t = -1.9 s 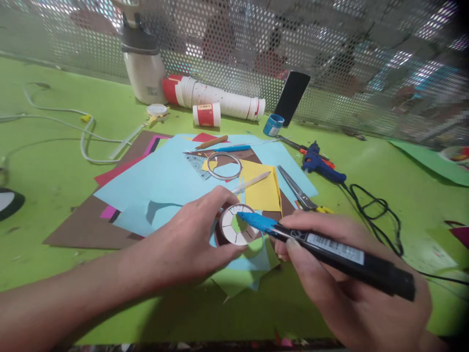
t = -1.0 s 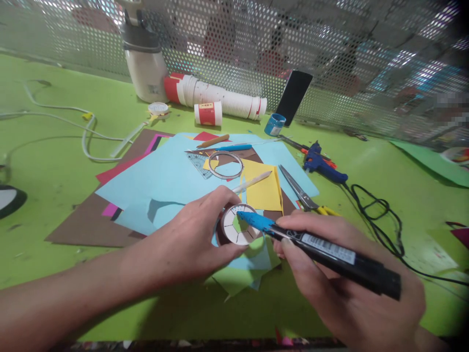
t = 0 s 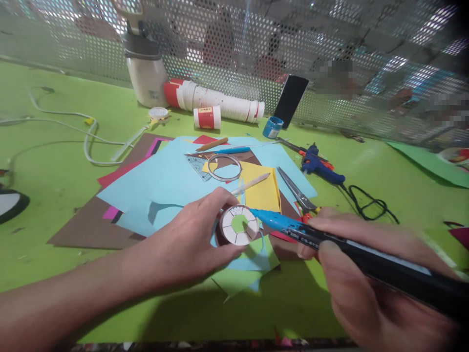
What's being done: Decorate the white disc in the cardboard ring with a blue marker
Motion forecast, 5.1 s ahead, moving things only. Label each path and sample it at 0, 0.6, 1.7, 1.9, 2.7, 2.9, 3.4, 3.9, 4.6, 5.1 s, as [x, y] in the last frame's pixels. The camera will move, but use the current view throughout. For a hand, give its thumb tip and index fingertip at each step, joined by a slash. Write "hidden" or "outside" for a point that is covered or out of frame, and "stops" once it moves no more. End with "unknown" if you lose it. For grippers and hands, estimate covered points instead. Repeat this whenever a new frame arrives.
black marker with blue tip: [352, 255] [319, 246] [315, 244] [314, 243] [313, 243] [313, 242] [309, 241] [311, 243] [301, 263] [316, 258]
right hand: [305, 255]/[313, 229] [285, 240]/[288, 232] [284, 237]/[285, 236] [284, 235]/[286, 234] [281, 237]/[286, 234] [282, 234]/[285, 232] [280, 232]/[280, 231] [276, 237]/[282, 239] [270, 241]/[278, 271] [285, 245]/[281, 241]

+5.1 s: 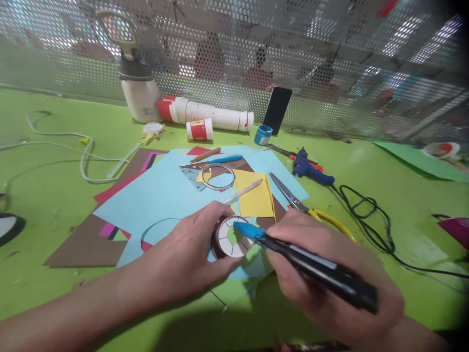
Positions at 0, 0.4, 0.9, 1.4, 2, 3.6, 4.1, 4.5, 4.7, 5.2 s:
black marker with blue tip: [300, 259] [363, 217] [288, 222] [281, 214] [276, 208] [325, 241] [326, 240] [325, 249] [318, 249] [308, 248]
left hand: [232, 250]/[234, 228] [232, 248]/[231, 219] [238, 251]/[230, 213] [242, 260]/[238, 209] [239, 259]/[243, 223] [239, 250]/[235, 221] [243, 254]/[237, 219] [240, 254]/[235, 220] [241, 257]/[235, 223] [241, 258]/[234, 227]
right hand: [273, 249]/[268, 245] [329, 225]/[329, 203] [263, 233]/[264, 215] [261, 229]/[259, 213] [261, 221]/[254, 207] [306, 234]/[291, 232] [307, 233]/[294, 230] [291, 236]/[284, 231] [289, 239]/[281, 230] [280, 241]/[274, 231]

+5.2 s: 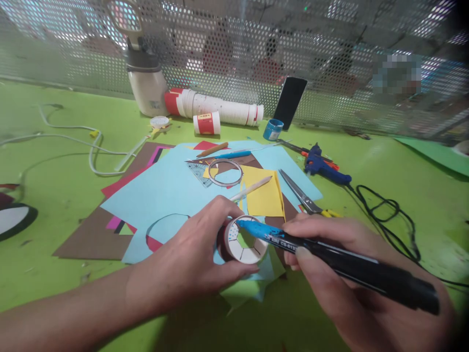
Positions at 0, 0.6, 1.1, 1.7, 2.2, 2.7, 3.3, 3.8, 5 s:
black marker with blue tip: [331, 258] [330, 257] [330, 257] [329, 256] [329, 257] [324, 254] [320, 266] [317, 259] [406, 170]
left hand: [249, 260]/[241, 226] [248, 261]/[241, 227] [248, 261]/[242, 229] [249, 259]/[240, 229] [248, 256]/[241, 229] [245, 256]/[243, 232] [243, 258]/[244, 235] [243, 256]/[245, 235] [245, 250]/[250, 232]
right hand: [296, 247]/[290, 236] [293, 243]/[288, 235] [293, 243]/[289, 235] [291, 245]/[287, 237] [292, 243]/[288, 235] [289, 247]/[289, 238] [281, 261]/[286, 252] [284, 250]/[284, 248] [389, 172]/[384, 160]

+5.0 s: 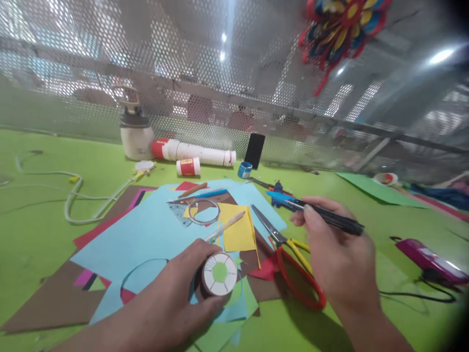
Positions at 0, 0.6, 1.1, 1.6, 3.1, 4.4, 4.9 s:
black marker with blue tip: [314, 210] [259, 155] [252, 157] [250, 156] [272, 257] [262, 268] [261, 268]
left hand: [221, 288]/[226, 269] [217, 289]/[224, 271] [214, 291]/[225, 270] [215, 292]/[225, 273] [221, 296]/[216, 263] stops
right hand: [305, 212]/[304, 203] [257, 145]/[260, 146] [247, 151]/[250, 151] [246, 149]/[249, 149] [258, 258]/[253, 252] [248, 268]/[244, 263] [247, 268]/[242, 264]

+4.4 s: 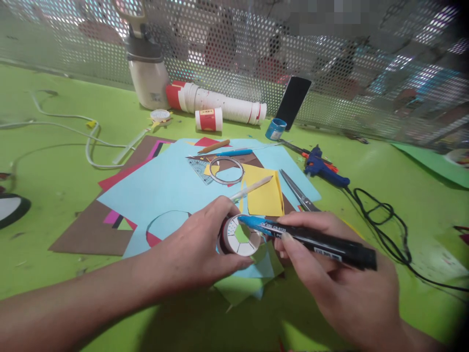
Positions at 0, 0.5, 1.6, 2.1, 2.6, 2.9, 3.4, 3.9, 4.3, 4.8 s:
black marker with blue tip: [306, 239] [304, 239] [340, 258] [314, 245] [307, 245] [302, 244] [299, 244] [296, 248] [355, 261] [329, 246]
right hand: [284, 236]/[280, 229] [282, 236]/[279, 230] [295, 248]/[297, 234] [286, 240]/[290, 233] [283, 242]/[284, 235] [281, 241]/[279, 233] [278, 242]/[278, 235] [274, 249]/[277, 240] [311, 249]/[315, 236] [294, 241]/[292, 229]

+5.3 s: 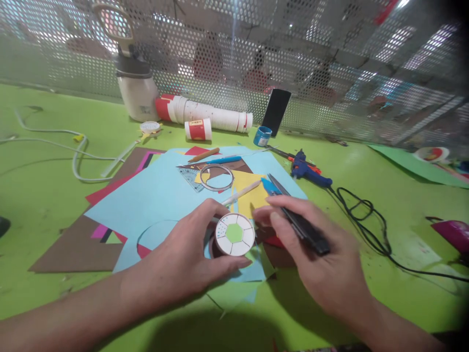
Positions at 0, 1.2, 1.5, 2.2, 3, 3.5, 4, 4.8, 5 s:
black marker with blue tip: [295, 217] [315, 209] [310, 217] [298, 237] [295, 238] [295, 239] [290, 250] [312, 246] [299, 246]
left hand: [244, 256]/[228, 222] [243, 257]/[241, 222] [241, 258]/[240, 227] [241, 261]/[241, 231] stops
right hand: [274, 222]/[268, 203] [287, 212]/[275, 187] unknown

